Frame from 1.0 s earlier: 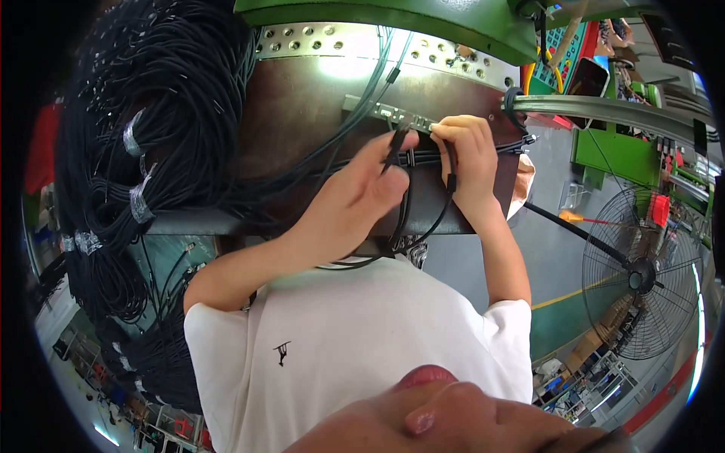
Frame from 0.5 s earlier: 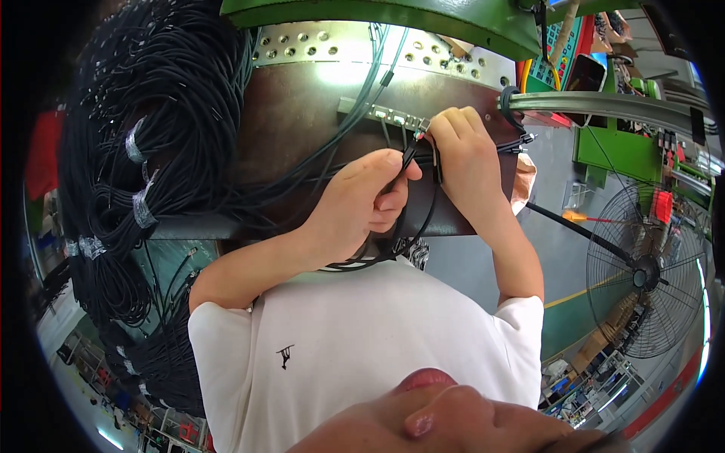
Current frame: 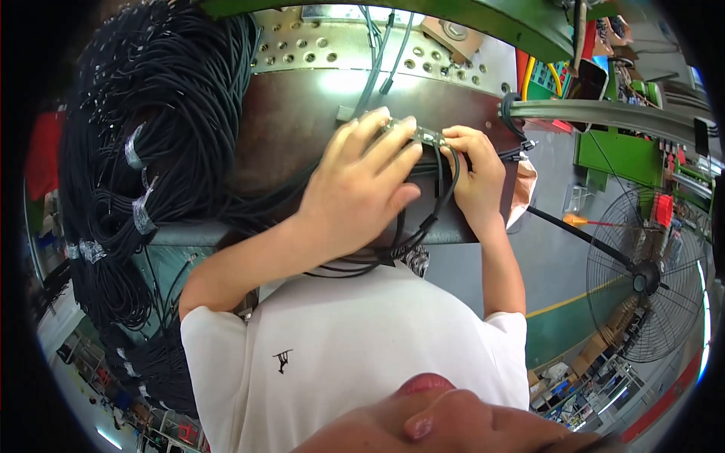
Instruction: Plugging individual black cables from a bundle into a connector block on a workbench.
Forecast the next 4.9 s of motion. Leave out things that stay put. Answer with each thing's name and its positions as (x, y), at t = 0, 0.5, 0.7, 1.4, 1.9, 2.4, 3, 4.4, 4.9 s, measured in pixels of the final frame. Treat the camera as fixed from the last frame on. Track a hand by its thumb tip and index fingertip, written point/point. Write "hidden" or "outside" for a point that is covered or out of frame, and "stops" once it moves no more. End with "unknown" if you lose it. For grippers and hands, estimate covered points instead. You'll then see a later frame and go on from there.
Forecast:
metal connector bar: (417, 133) (406, 131) (406, 131) (406, 131) (379, 113) hidden hidden hidden hidden
small bunch of black cables: (404, 221) (400, 208) (400, 208) (400, 208) (383, 198) (337, 96) (355, 88) (374, 96) (374, 96)
small bunch of black cables: (369, 91) (368, 93) (371, 86) (183, 133) hidden hidden hidden hidden hidden
left hand: (412, 199)/(416, 161) (367, 5)/(387, 19) (392, 13)/(417, 31) (69, 122)/(85, 116) (390, 179)/(402, 192) outside outside/(361, 3) (312, 41)/(308, 27) (259, 240)/(257, 230)
right hand: (450, 149)/(452, 145) (448, 30)/(453, 23) (449, 9)/(456, 9) (425, 80)/(435, 65) (407, 124)/(405, 103) outside outside (455, 52)/(463, 41) (454, 234)/(462, 222)

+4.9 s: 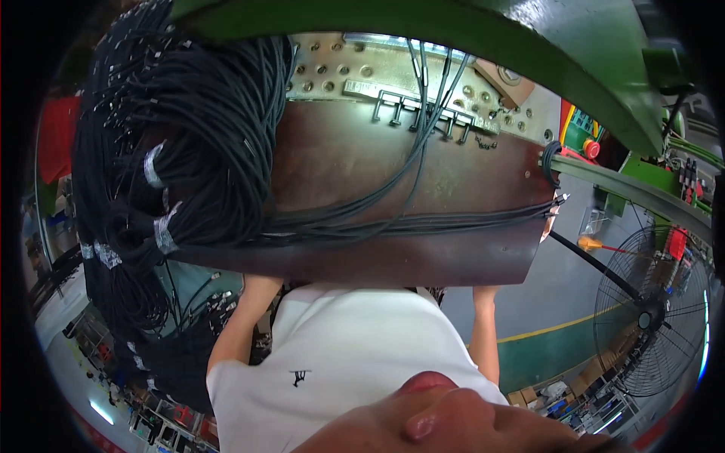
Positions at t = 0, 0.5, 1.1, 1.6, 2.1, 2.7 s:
metal connector bar: (421, 106) (421, 106) (421, 106) (414, 116) (432, 132) (432, 132)
black plastic molding runner: (421, 116) (421, 116) (421, 116) (533, 180) (590, 226) hidden
small bunch of black cables: (425, 130) (425, 130) (425, 130) (315, 176) (340, 153) (340, 153)
small bunch of black cables: (421, 222) (421, 222) (421, 222) (421, 222) (439, 213) (537, 238)
left hand: (283, 251)/(281, 240) (286, 242)/(284, 235) (457, 273)/(472, 235) (356, 123)/(360, 89) (409, 224)/(413, 208) (541, 247)/(533, 250)
right hand: (476, 259)/(485, 249) (480, 248)/(484, 243) (471, 160)/(490, 120) (443, 128)/(460, 125) (577, 245)/(589, 236) (582, 243)/(569, 214)

